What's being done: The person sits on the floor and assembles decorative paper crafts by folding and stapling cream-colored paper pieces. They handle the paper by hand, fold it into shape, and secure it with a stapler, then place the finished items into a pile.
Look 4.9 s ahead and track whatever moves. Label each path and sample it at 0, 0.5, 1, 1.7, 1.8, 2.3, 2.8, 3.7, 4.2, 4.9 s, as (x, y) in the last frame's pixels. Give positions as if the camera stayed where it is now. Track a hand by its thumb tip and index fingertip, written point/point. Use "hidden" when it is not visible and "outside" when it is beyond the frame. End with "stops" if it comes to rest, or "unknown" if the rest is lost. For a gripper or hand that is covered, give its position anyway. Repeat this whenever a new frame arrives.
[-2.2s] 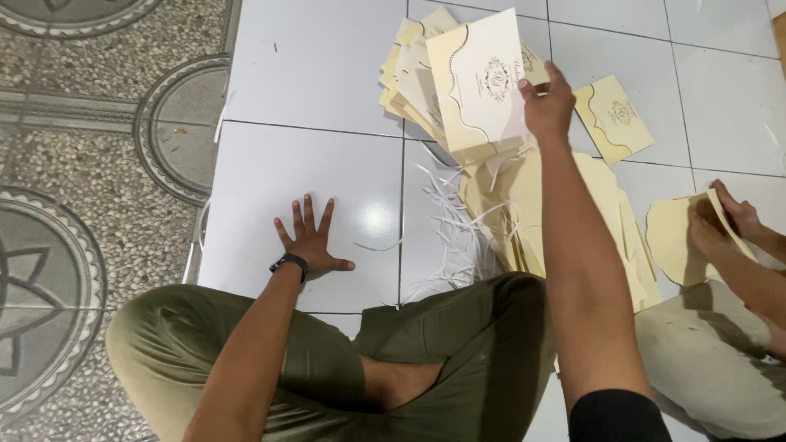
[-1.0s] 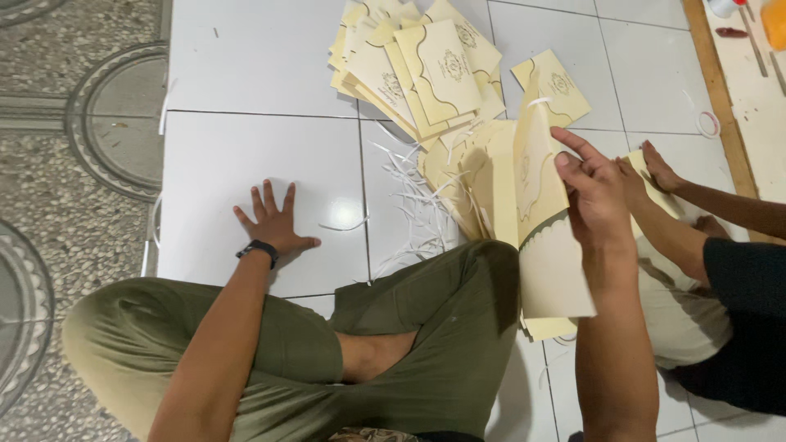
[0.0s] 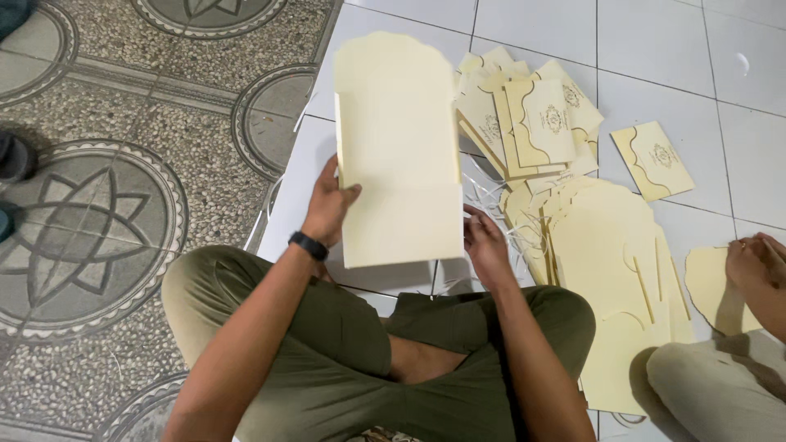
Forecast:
cream scalloped envelope sheet: (399, 153) (326, 151) (405, 191) (408, 191) (408, 182) (408, 177) (409, 177) (405, 175) (402, 180) (386, 206)
left hand: (362, 186)/(345, 149) (300, 185)/(288, 162) (374, 205)/(366, 181) (353, 239)/(363, 226) (363, 228)/(364, 224) (369, 209)/(359, 202) (378, 217)/(381, 195) (391, 226)/(381, 189) (372, 237)/(369, 198) (389, 244)/(390, 240)
right hand: (475, 217)/(464, 206) (377, 257)/(375, 229) (459, 238)/(449, 206) (446, 238)/(438, 230) (450, 235)/(443, 229) (442, 223)/(459, 196) (438, 225)/(439, 208) (417, 227)/(438, 201) (443, 229)/(445, 209) (411, 250)/(402, 243)

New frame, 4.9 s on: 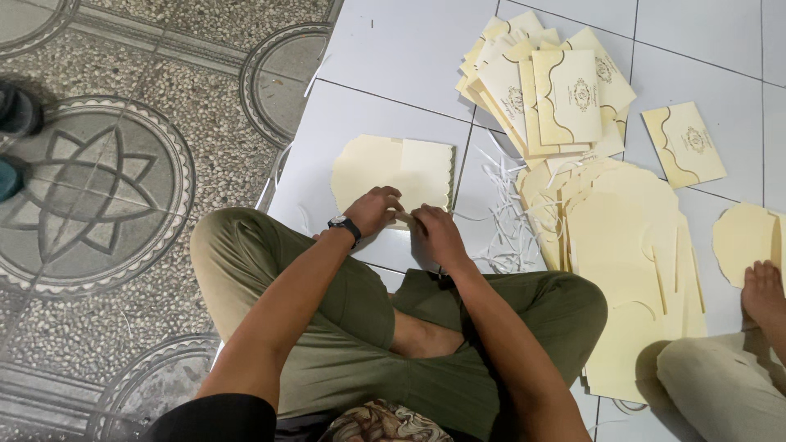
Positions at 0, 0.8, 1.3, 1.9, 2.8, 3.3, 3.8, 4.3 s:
cream scalloped envelope sheet: (395, 176) (375, 185) (368, 186) (367, 185) (369, 189) (366, 190) (366, 189) (360, 191)
white tape backing strip: hidden hidden (415, 205) (473, 209) hidden hidden hidden hidden
left hand: (396, 216)/(398, 212) (410, 210)/(411, 208) (412, 212)/(408, 214) (396, 196)/(394, 196) (399, 214)/(402, 207) (401, 223)/(407, 207) (399, 229)/(407, 221) (405, 227)/(403, 181)
right hand: (418, 223)/(410, 215) (416, 206)/(417, 204) (420, 207)/(419, 206) (512, 200)/(503, 208) (431, 211)/(431, 207) (412, 226)/(427, 204) (399, 233)/(427, 203) (409, 221)/(431, 198)

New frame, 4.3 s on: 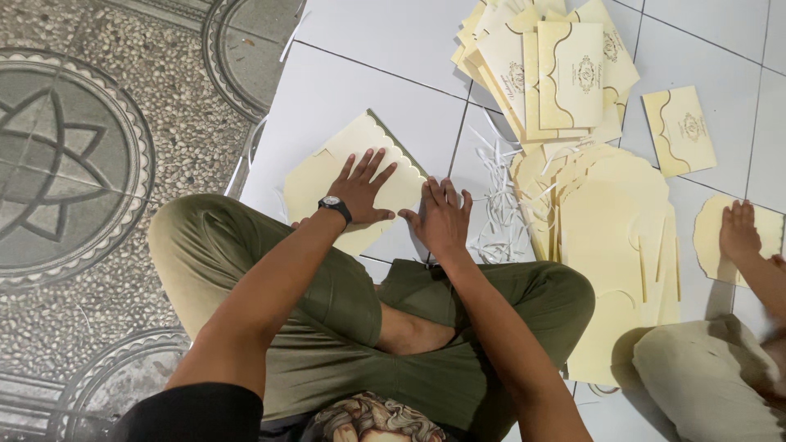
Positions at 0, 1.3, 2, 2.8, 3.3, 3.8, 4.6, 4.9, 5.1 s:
cream scalloped envelope sheet: (348, 176) (368, 159) stops
white tape backing strip: hidden hidden hidden hidden hidden (414, 179) (436, 186) (495, 205) hidden
left hand: (396, 216)/(395, 165) (385, 211)/(404, 196) (396, 181)/(402, 165) (391, 182)/(405, 172) (395, 179)/(407, 172) (403, 174)/(407, 175) (402, 176)/(405, 177) (397, 185)/(402, 174) (397, 188)/(402, 174)
right hand: (401, 210)/(425, 184) (424, 200)/(425, 187) (410, 171)/(412, 151) (408, 173)/(405, 145) (412, 175)/(408, 159) (414, 174)/(412, 172) (449, 169)/(444, 171) (526, 188)/(524, 188) (539, 179)/(568, 150)

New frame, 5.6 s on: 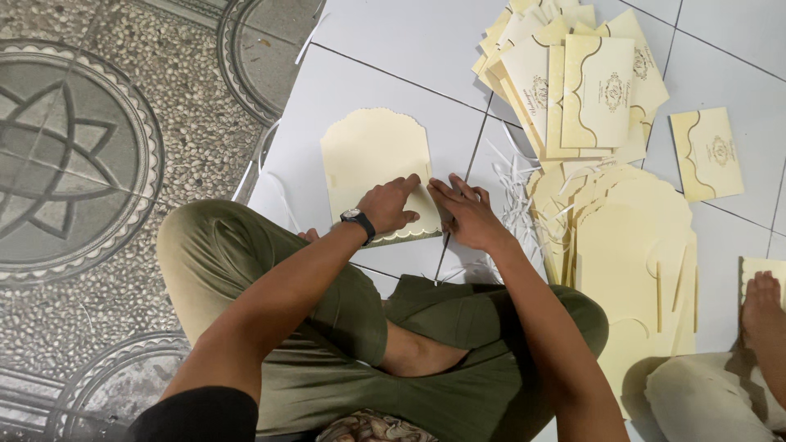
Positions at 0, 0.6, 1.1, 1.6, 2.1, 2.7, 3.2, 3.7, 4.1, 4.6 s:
cream scalloped envelope sheet: (378, 171) (377, 172) (374, 173) (369, 174) (398, 174) (426, 181) (422, 198) (417, 214) (429, 147) (408, 181)
left hand: (415, 217)/(414, 188) (419, 228)/(415, 188) (420, 226)/(419, 172) (417, 227)/(413, 184) (411, 210)/(420, 187) (381, 169)/(381, 152) (384, 163)/(390, 152) (385, 157)/(387, 157) (393, 154)/(405, 149) (383, 219)/(392, 164)
right hand: (447, 226)/(430, 189) (425, 231)/(430, 187) (423, 210)/(442, 174) (418, 171)/(446, 159) (453, 194)/(476, 176) (469, 195)/(481, 173) (471, 194)/(474, 184) (489, 195)/(471, 190) (478, 179)/(473, 173) (444, 226)/(435, 208)

